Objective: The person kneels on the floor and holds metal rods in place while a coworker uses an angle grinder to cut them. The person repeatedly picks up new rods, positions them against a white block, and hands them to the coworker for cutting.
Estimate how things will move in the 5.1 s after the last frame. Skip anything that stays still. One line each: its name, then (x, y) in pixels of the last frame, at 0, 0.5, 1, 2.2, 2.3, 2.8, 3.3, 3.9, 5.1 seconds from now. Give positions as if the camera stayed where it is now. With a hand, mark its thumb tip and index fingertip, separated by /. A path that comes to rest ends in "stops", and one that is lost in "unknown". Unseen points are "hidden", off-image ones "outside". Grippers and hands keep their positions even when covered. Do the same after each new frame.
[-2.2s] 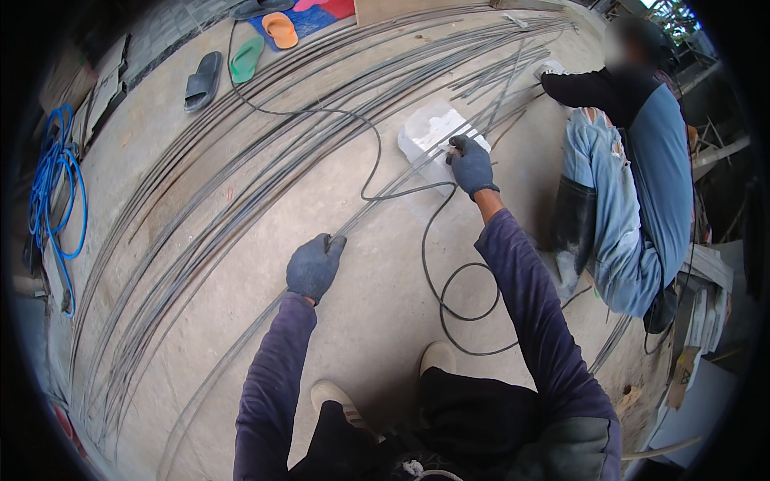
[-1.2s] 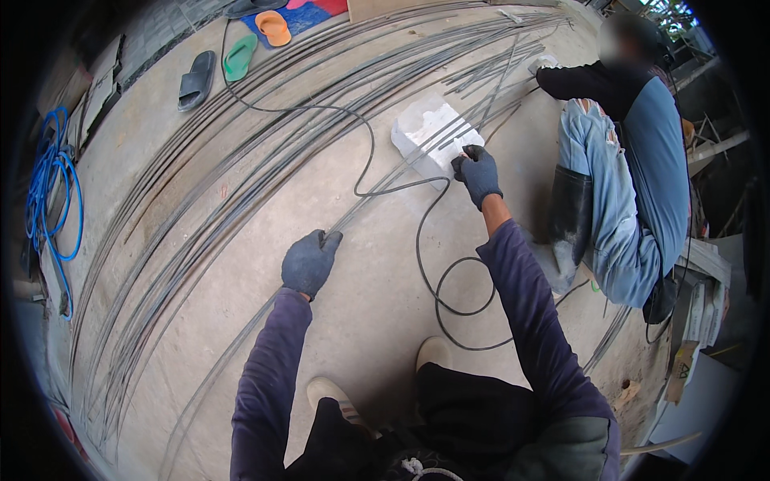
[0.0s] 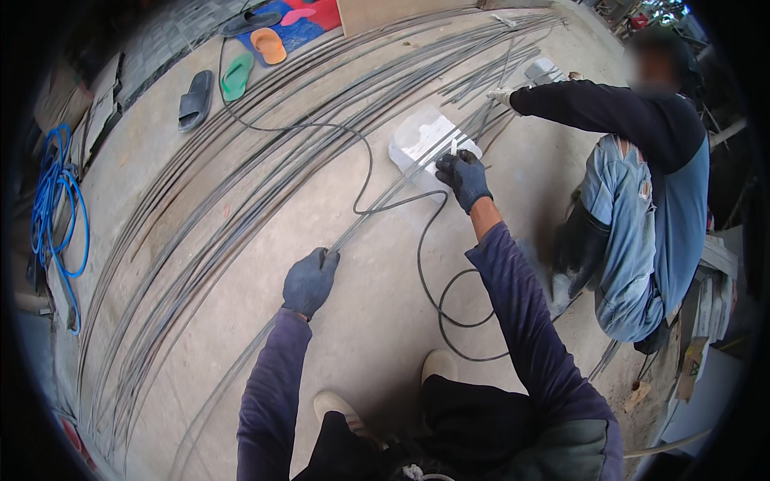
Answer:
white chalk stick: (454, 148) (452, 148) (437, 155) (432, 159) hidden hidden hidden (439, 163) (441, 279)
right hand: (449, 161)/(451, 149) (447, 161)/(451, 150) (444, 158)/(446, 153) (438, 167)/(439, 157) (442, 176)/(445, 165) (441, 174)/(444, 163) (432, 155)/(431, 150) (442, 167)/(444, 157) (339, 208)/(331, 229)

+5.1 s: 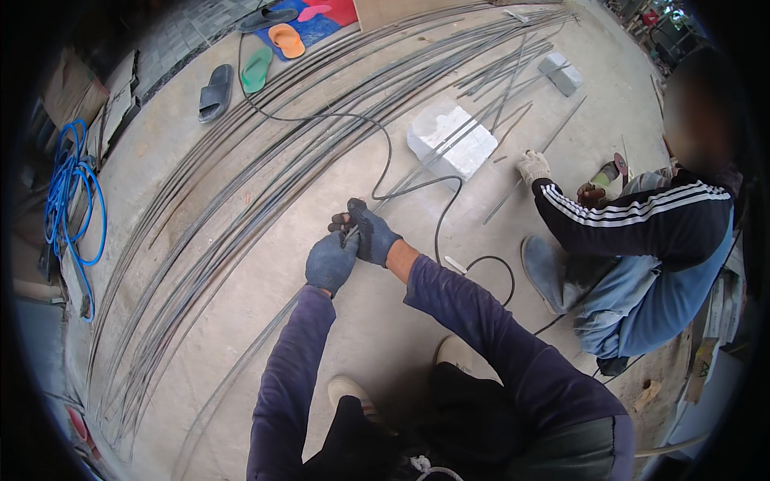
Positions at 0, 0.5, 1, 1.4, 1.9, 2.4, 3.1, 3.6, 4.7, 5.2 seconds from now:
bundle of long thin metal rods: (344, 244) (308, 283) (322, 288) (346, 264) (337, 271) (334, 275) (333, 274) (334, 277) (336, 277) (342, 276)
left hand: (355, 235)/(346, 244) (273, 320)/(277, 339) (286, 335)/(281, 348) (320, 299)/(309, 313) (320, 295)/(307, 307) (313, 290)/(316, 310) (315, 288)/(318, 309) (319, 290)/(322, 310) (321, 289)/(324, 307) (326, 288)/(327, 306)
right hand: (356, 196)/(348, 215) (349, 200)/(350, 221) (379, 185)/(388, 205) (417, 156)/(424, 176) (405, 165)/(405, 184) (396, 173)/(402, 191) (396, 172)/(400, 190) (396, 174)/(403, 190) (400, 171)/(406, 186) (406, 169)/(414, 184)

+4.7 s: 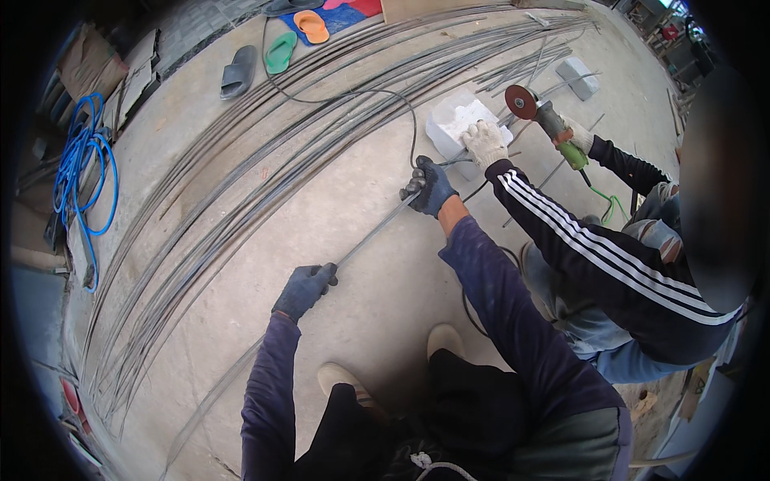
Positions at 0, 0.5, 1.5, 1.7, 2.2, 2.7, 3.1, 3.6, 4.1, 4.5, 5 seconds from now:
bundle of long thin metal rods: (349, 256) (354, 255) (362, 242) stops
right hand: (420, 158)/(425, 173) (426, 157)/(433, 172) (431, 146)/(439, 162) stops

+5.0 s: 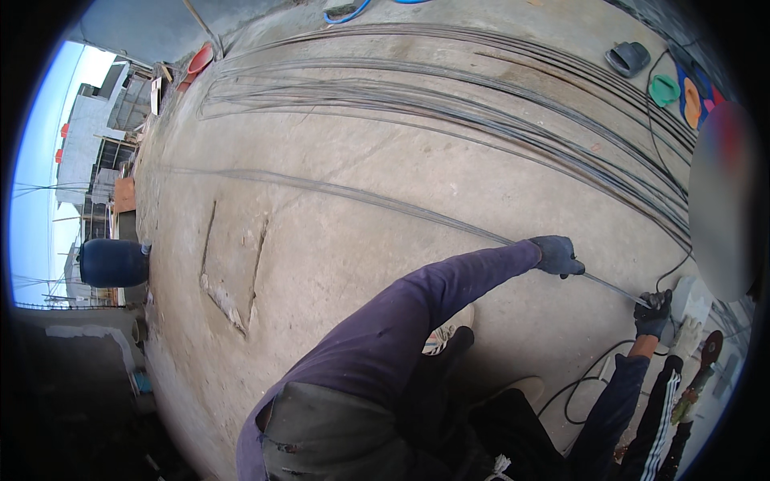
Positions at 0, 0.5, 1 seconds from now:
bundle of long thin metal rods: (590, 277) (580, 272) (573, 268)
left hand: (581, 271)/(561, 278) (578, 268)/(556, 272) (565, 260)/(547, 267)
right hand: (672, 289)/(663, 304) (667, 289)/(658, 304) (580, 362)/(568, 362)

